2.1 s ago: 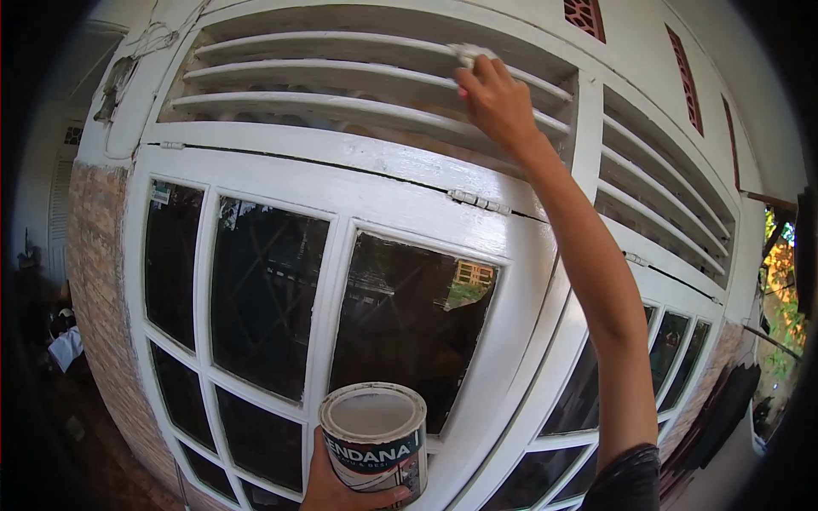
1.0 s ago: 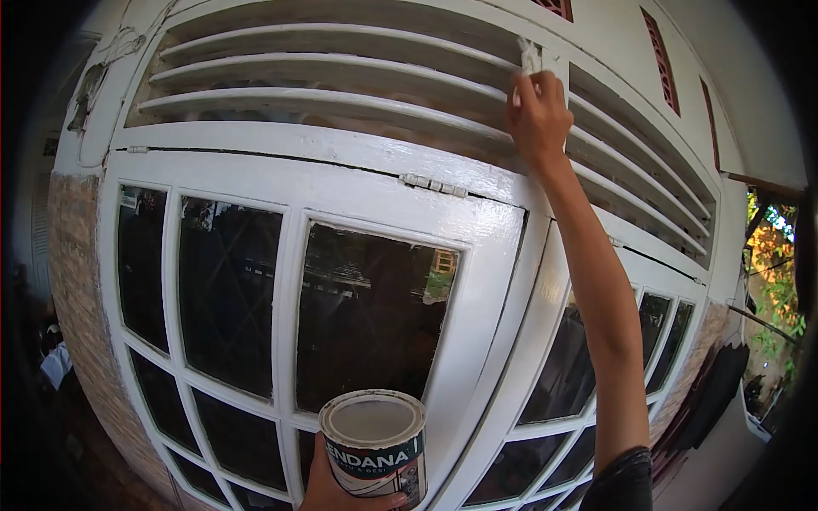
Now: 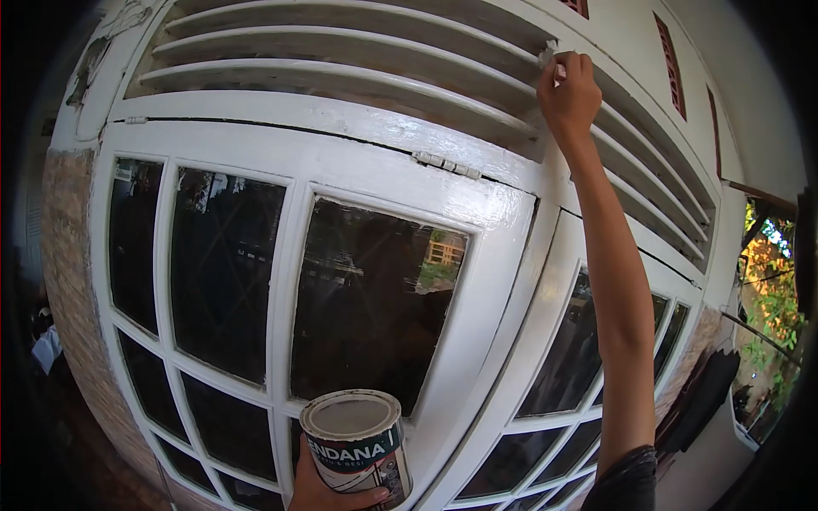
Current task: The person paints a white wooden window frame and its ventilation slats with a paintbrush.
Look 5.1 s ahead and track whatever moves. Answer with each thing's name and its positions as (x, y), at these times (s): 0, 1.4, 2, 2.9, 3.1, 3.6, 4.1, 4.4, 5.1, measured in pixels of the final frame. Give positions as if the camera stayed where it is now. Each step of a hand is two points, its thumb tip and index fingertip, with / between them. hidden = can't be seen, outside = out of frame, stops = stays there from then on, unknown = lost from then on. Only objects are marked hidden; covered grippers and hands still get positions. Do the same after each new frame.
open can of white paint: (354, 447) (331, 438) (329, 437) (338, 448) (335, 453) (327, 447) (324, 444) (300, 443) (280, 444)
paintbrush with red-tipped handle: (552, 59) (541, 84) (513, 45) (532, 44) (504, 59) (522, 38) (464, 8) (502, 32) outside
left hand: (386, 494)/(352, 434) (366, 487)/(286, 417) (373, 489)/(296, 424) (378, 498)/(302, 426) (375, 503)/(300, 434) (367, 501)/(292, 430) (364, 500)/(286, 424) (343, 500)/(267, 423) (326, 499)/(253, 426)
right hand: (552, 56)/(559, 61) (535, 78)/(544, 67) (530, 53)/(534, 47) (542, 77)/(537, 63) (522, 76)/(518, 64) (530, 66)/(527, 51) (471, 36)/(462, 28) (484, 57)/(485, 51) (481, 31)/(477, 24)

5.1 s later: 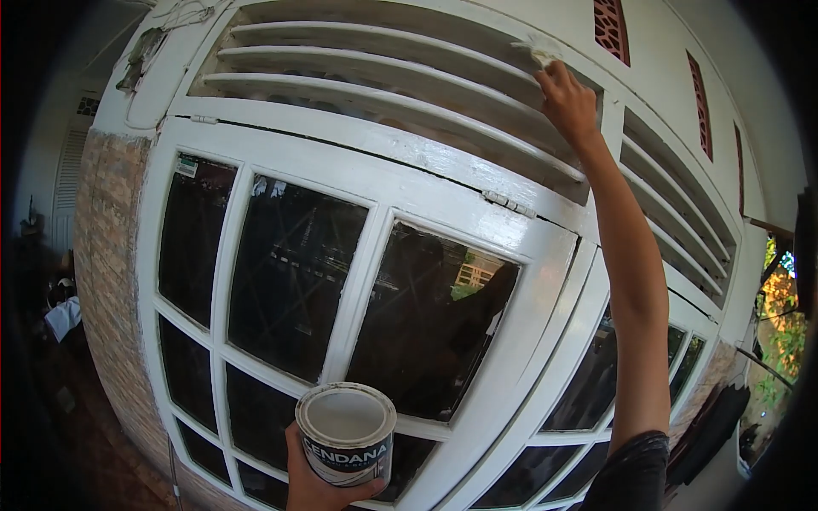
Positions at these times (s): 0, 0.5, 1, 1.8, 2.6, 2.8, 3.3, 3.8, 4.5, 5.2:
open can of white paint: (346, 434) (344, 440) (345, 440) (344, 445) (330, 447) (313, 446) (280, 446) (312, 447) (357, 447) (368, 450)
paintbrush with red-tipped handle: (543, 54) (494, 43) (542, 57) (482, 37) (411, 16) (413, 10) (447, 32) (516, 50) (574, 90) (578, 89)
left hand: (383, 484)/(320, 418) (379, 490)/(317, 424) (382, 486)/(323, 424) (378, 488)/(319, 430) (370, 491)/(302, 429) (356, 492)/(284, 430) (320, 487)/(256, 432) (353, 493)/(286, 426) (396, 497)/(331, 423) (405, 496)/(353, 429)
right hand: (542, 83)/(539, 77) (511, 66)/(501, 55) (549, 85)/(539, 69) (494, 54)/(481, 42) (426, 23)/(418, 13) (429, 19)/(422, 9) (450, 44)/(449, 34) (526, 60)/(523, 49) (570, 109)/(571, 104) (585, 116)/(579, 103)

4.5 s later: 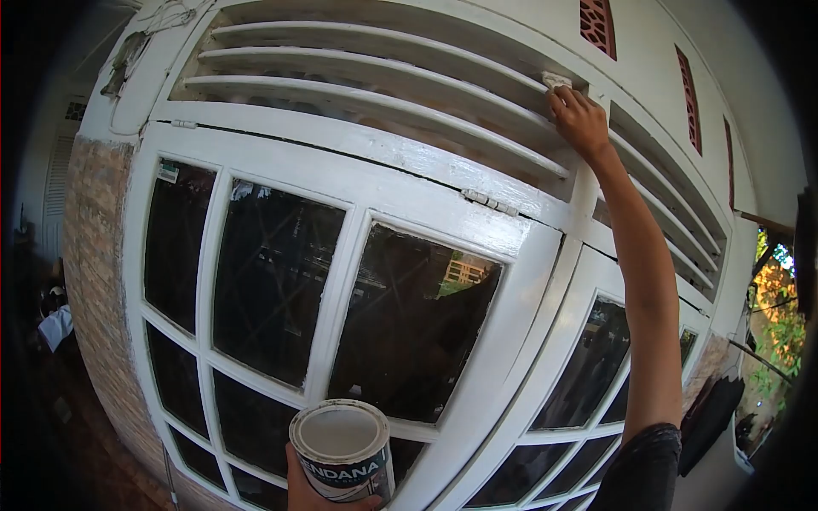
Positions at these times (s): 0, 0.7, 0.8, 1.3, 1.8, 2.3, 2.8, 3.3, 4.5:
open can of white paint: (341, 452) (351, 455) (354, 456) (372, 450) (402, 456) (421, 458) (441, 467) (429, 468) (418, 482)
paintbrush with red-tipped handle: (557, 84) (561, 83) (546, 86) (585, 87) (637, 188) (662, 200) (614, 193) (618, 192) (638, 235)
left hand: (381, 502)/(314, 429) (390, 501)/(336, 434) (392, 501)/(338, 435) (410, 498)/(353, 430) (430, 499)/(381, 439) (446, 504)/(396, 441) outside/(422, 453) outside/(409, 453) outside/(405, 471)
right hand: (554, 104)/(554, 98) (569, 111)/(562, 98) (558, 102)/(550, 91) (588, 109)/(583, 97) (645, 212)/(648, 207) (669, 215)/(672, 210) (620, 202)/(617, 192) (620, 214)/(616, 205) (646, 242)/(649, 235)

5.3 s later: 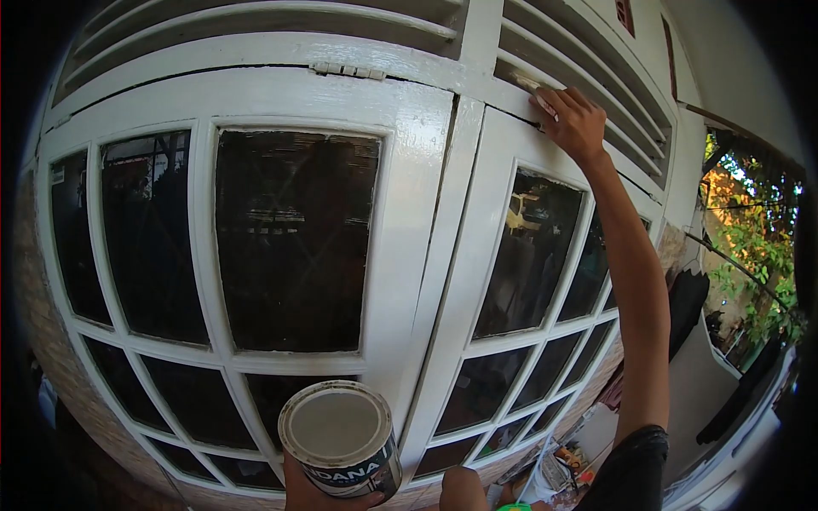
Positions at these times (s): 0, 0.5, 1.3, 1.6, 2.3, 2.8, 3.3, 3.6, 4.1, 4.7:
open can of white paint: (339, 439) (309, 435) (338, 443) (315, 440) (320, 441) (325, 438) (341, 454) (339, 458) (321, 457) (309, 456)
paintbrush with red-tipped handle: (534, 91) (587, 92) (556, 94) (561, 99) (570, 106) (547, 229) (459, 398) (516, 280) (429, 32) (440, 24)
left hand: (381, 495)/(320, 429) (354, 491)/(293, 426) (378, 502)/(317, 430) (356, 500)/(297, 429) (358, 499)/(303, 432) (368, 491)/(305, 426) (378, 492)/(316, 440) (373, 489)/(306, 445) (364, 491)/(293, 447) (348, 487)/(282, 444)
right hand: (541, 104)/(543, 96) (596, 111)/(602, 106) (567, 90)/(567, 96) (583, 110)/(586, 117) (588, 115)/(592, 123) (585, 263)/(576, 267) (497, 419)/(491, 418) (527, 340)/(541, 312) (427, 30)/(436, 27) (443, 36)/(453, 27)

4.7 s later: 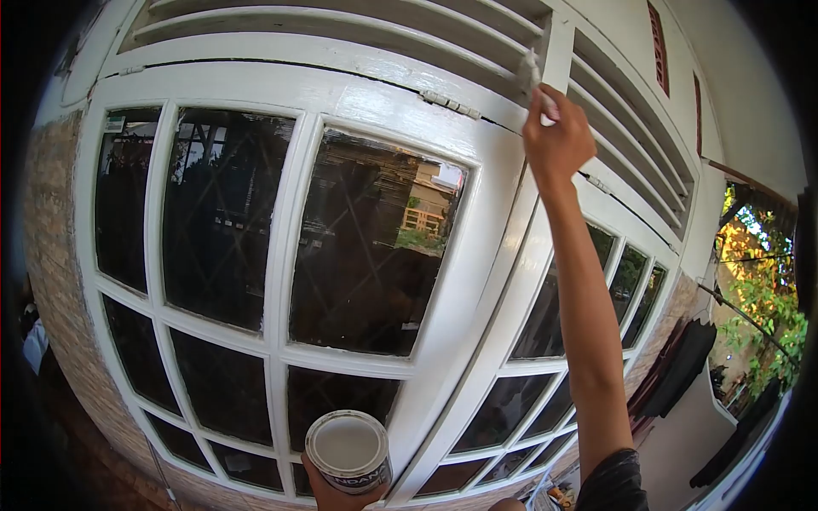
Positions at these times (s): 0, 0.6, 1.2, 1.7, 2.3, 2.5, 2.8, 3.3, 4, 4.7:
open can of white paint: (348, 452) (341, 453) (340, 453) (341, 455) hidden hidden hidden (341, 453) (334, 453) (305, 446)
paintbrush with red-tipped handle: (534, 83) (513, 92) (519, 89) (521, 87) (506, 88) (524, 91) (494, 70) (489, 80) (434, 389) (391, 386)
right hand: (535, 94)/(544, 88) (520, 123)/(519, 102) (529, 123)/(523, 104) (530, 114)/(532, 101) (515, 118)/(513, 104) (529, 120)/(529, 106) (497, 85)/(503, 78) (504, 107)/(509, 91) (470, 421)/(466, 399) (441, 411)/(423, 392)

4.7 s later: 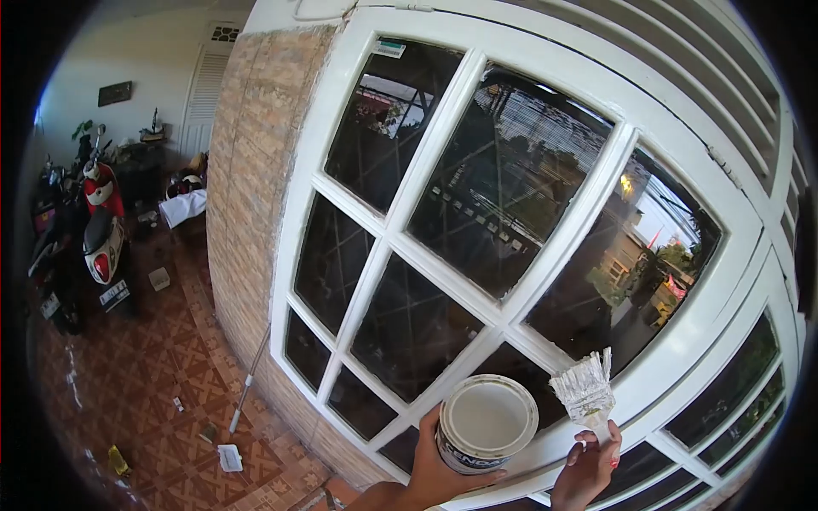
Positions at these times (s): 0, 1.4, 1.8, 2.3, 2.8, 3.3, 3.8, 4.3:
open can of white paint: (486, 424) (450, 423) (472, 434) (501, 457) (477, 471) (478, 464) (461, 447) (465, 451)
paintbrush with red-tipped handle: (591, 402) (537, 426) (592, 390) (585, 410) (580, 429) (549, 425) (546, 415) (548, 444)
left hand: (500, 472)/(446, 407) (485, 476)/(429, 397) (485, 475)/(443, 410) (504, 493)/(472, 434) outside/(445, 447) (481, 492)/(440, 437) (465, 483)/(421, 419) (466, 478)/(423, 419)
right hand: (619, 442)/(609, 420) (578, 443)/(561, 431) (648, 419)/(625, 403) (656, 397)/(626, 394) (662, 397)/(628, 400) (636, 391)/(603, 398) (627, 384)/(598, 392) (596, 437)/(573, 435)

